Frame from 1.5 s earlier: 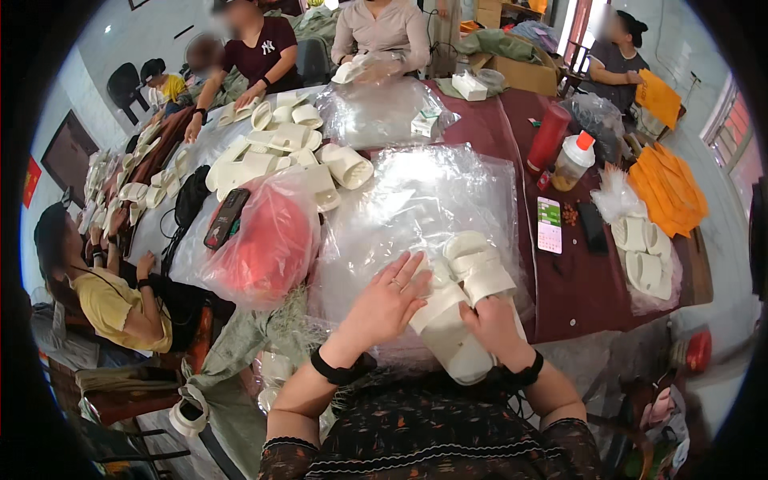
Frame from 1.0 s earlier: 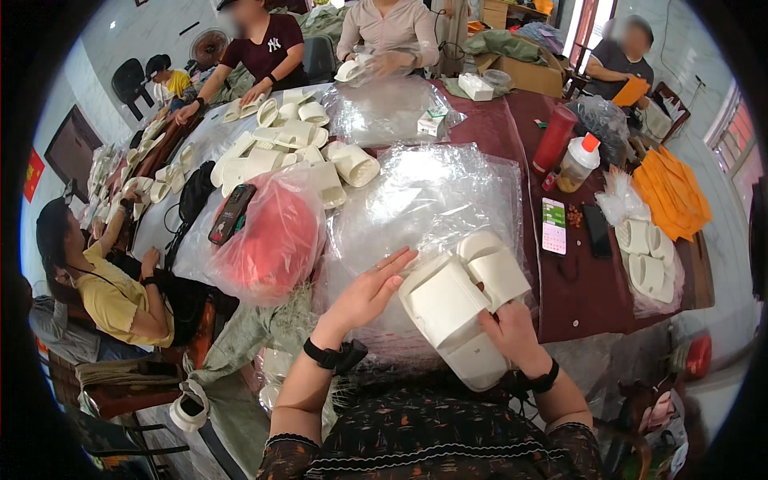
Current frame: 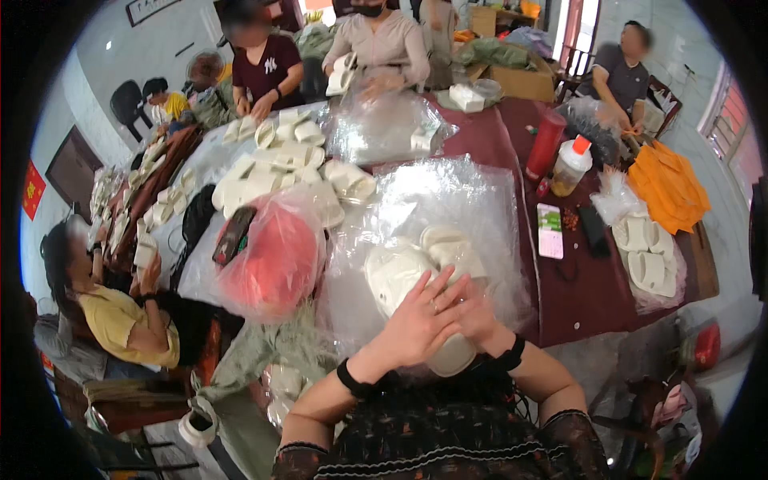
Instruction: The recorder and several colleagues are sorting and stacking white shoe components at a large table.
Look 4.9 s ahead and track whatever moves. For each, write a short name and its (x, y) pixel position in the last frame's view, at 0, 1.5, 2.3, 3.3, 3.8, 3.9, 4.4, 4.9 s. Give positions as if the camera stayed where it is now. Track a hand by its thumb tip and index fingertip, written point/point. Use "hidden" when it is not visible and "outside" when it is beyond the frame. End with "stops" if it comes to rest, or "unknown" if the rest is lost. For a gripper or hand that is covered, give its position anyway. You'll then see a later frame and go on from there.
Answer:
pair of white slippers: (426, 286) (433, 275) (429, 255) (420, 265) stops
clear plastic bag: (420, 264) (439, 271) (428, 268) (422, 280) (422, 280) (420, 282) (425, 280) (426, 279)
left hand: (452, 329)/(472, 301) (377, 288)/(342, 256) (402, 322)/(400, 305) (381, 331)/(366, 296) (367, 330)/(353, 304) (360, 323)/(354, 306) (379, 299)/(386, 295) (377, 304)/(382, 298)
right hand: (436, 311)/(426, 292) (434, 271)/(447, 280) (428, 250)/(439, 264) (478, 335)/(484, 316) (485, 325)/(489, 299) (488, 328)/(488, 306) (516, 314)/(507, 302) (528, 288)/(519, 288)

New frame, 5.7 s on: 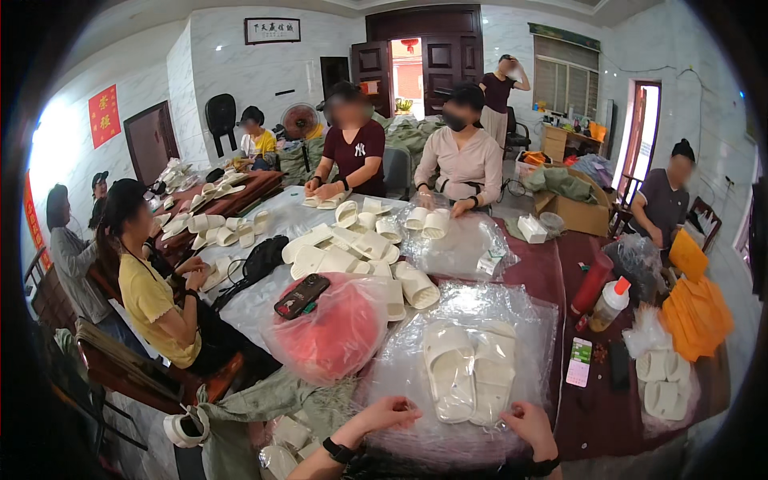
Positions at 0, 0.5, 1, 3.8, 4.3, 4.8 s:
left hand: (419, 412)/(417, 412) (404, 409)/(408, 407) (403, 388)/(407, 388) unknown
right hand: (502, 417)/(516, 408) (516, 403)/(516, 401) (512, 403)/(516, 392) (493, 408)/(506, 414) stops

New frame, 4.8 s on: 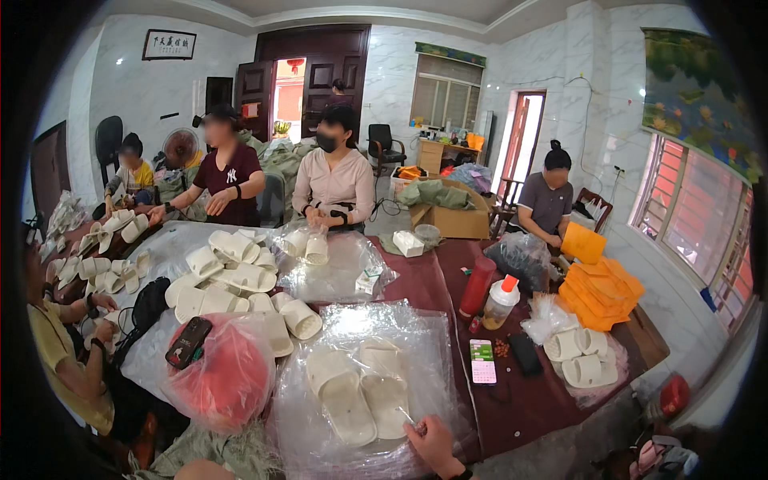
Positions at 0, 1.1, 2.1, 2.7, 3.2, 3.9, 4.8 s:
pair of white slippers: (359, 390) (359, 390) (359, 390) (365, 393) (367, 392) (206, 400) outside
clear plastic bag: (360, 398) (359, 399) (358, 404) (364, 404) (374, 396) (212, 408) outside
right hand: (405, 427)/(422, 429) (407, 429)/(423, 430) (406, 427)/(419, 424) (417, 417)/(419, 421) (384, 436)/(386, 430) (386, 462)/(385, 430) (383, 458)/(386, 428)

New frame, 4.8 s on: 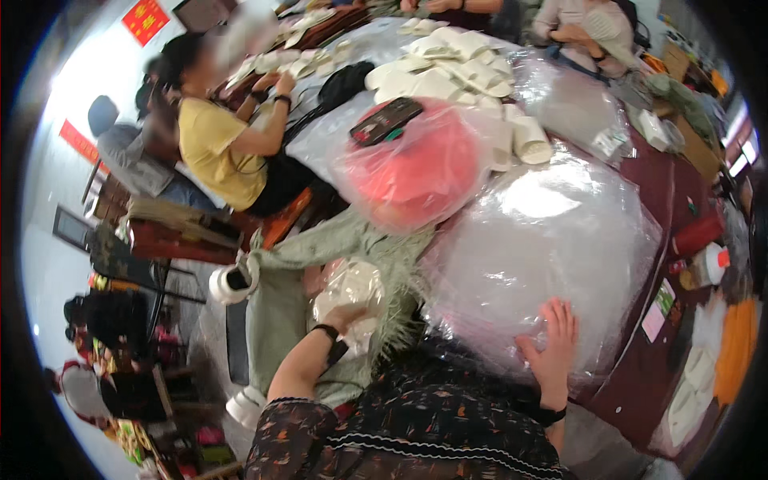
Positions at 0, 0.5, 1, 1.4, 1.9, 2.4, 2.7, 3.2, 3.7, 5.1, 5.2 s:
pair of white slippers: (516, 136) (516, 136) (516, 136) (519, 131) (577, 90) hidden (664, 269) (566, 261) (558, 262) (571, 249) (569, 250)
left hand: (365, 312)/(362, 310) (441, 237)/(428, 202) (525, 142)/(505, 122) (523, 151)/(498, 123) (559, 76)/(553, 79) (618, 51)/(647, 81) (614, 208)/(618, 198) (514, 263)/(523, 229) (502, 272)/(504, 236) (504, 295)/(516, 259) (505, 298)/(519, 262)
right hand: (523, 337)/(550, 308) (516, 336)/(544, 308) (510, 334)/(540, 305) (515, 332)/(543, 311) (516, 332)/(544, 305) (516, 333)/(544, 308) (515, 332)/(543, 307) (519, 334)/(552, 303) (520, 329)/(542, 306) (532, 251)/(565, 253) (536, 247)/(562, 254)

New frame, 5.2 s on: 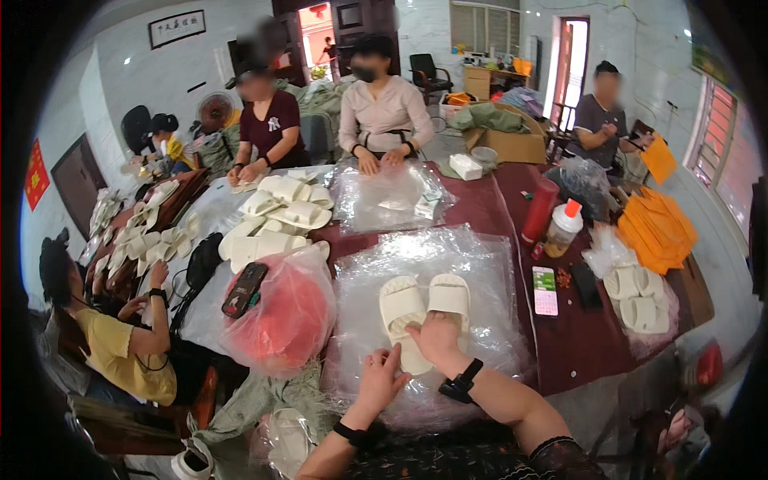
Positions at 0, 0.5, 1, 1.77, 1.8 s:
pair of white slippers: (425, 314) (447, 308) (487, 321) (491, 389) (483, 391)
left hand: (407, 376)/(398, 346) (412, 382)/(402, 355) (424, 394)/(407, 353) (410, 346)/(412, 339) (408, 345)/(410, 338)
right hand: (406, 327)/(431, 318) (450, 307)/(461, 315) (490, 316)/(499, 322) (512, 380)/(506, 370) (505, 386)/(498, 374)

